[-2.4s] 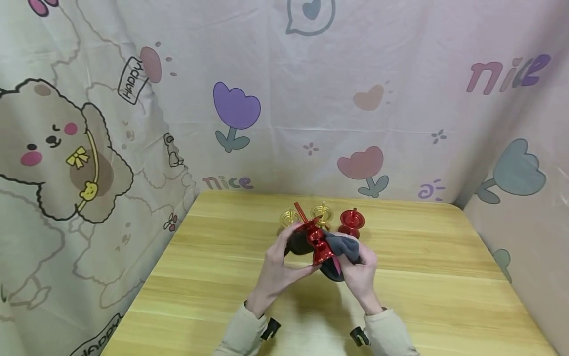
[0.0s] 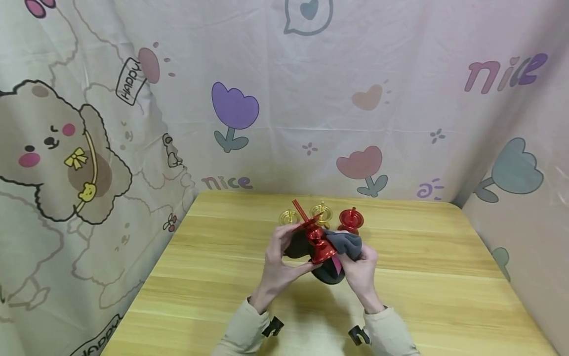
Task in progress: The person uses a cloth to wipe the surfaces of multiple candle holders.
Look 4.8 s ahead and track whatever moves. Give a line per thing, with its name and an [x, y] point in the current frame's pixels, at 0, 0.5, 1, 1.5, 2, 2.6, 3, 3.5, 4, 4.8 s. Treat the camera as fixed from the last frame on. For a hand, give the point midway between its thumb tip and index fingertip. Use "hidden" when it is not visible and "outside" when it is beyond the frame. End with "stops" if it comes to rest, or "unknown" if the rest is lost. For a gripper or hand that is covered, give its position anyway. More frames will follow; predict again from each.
red metallic candle holder: [316, 237] [311, 239] [313, 237] [315, 235] [314, 235] [316, 237] [299, 227] [280, 228] [262, 228] [261, 227]
gray and pink cloth: [338, 251] [336, 250] [337, 250] [337, 249] [338, 248] [335, 252] [341, 257] [346, 260] stops
left hand: [304, 246] [301, 249] [305, 246] [305, 245] [305, 246] [302, 247] [289, 238] [269, 237] [255, 233] [254, 235]
right hand: [330, 243] [328, 246] [328, 244] [329, 240] [329, 242] [326, 244] [337, 245] [349, 245] stops

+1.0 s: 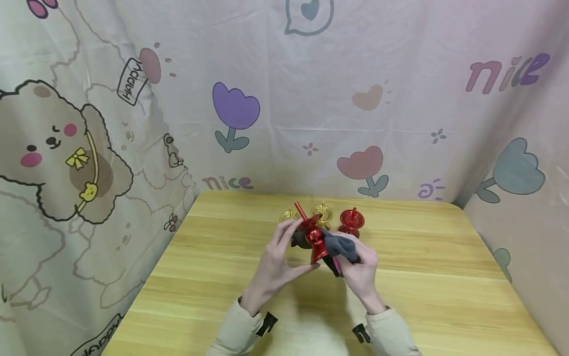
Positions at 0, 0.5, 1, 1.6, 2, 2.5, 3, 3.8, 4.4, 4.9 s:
red metallic candle holder: [314, 237] [316, 235] [315, 236] [317, 237] [300, 227] [281, 228] [262, 228] stops
gray and pink cloth: [338, 250] [338, 249] [338, 248] [335, 252] [342, 257] [347, 260] [350, 261] [348, 261] [362, 259] [393, 264]
left hand: [306, 246] [306, 245] [305, 246] [303, 247] [290, 238] [270, 237] [256, 234] [255, 235] [244, 231] [226, 229]
right hand: [328, 244] [329, 241] [330, 243] [327, 244] [337, 245] [350, 245] [353, 247] [350, 247] [371, 242] [398, 238]

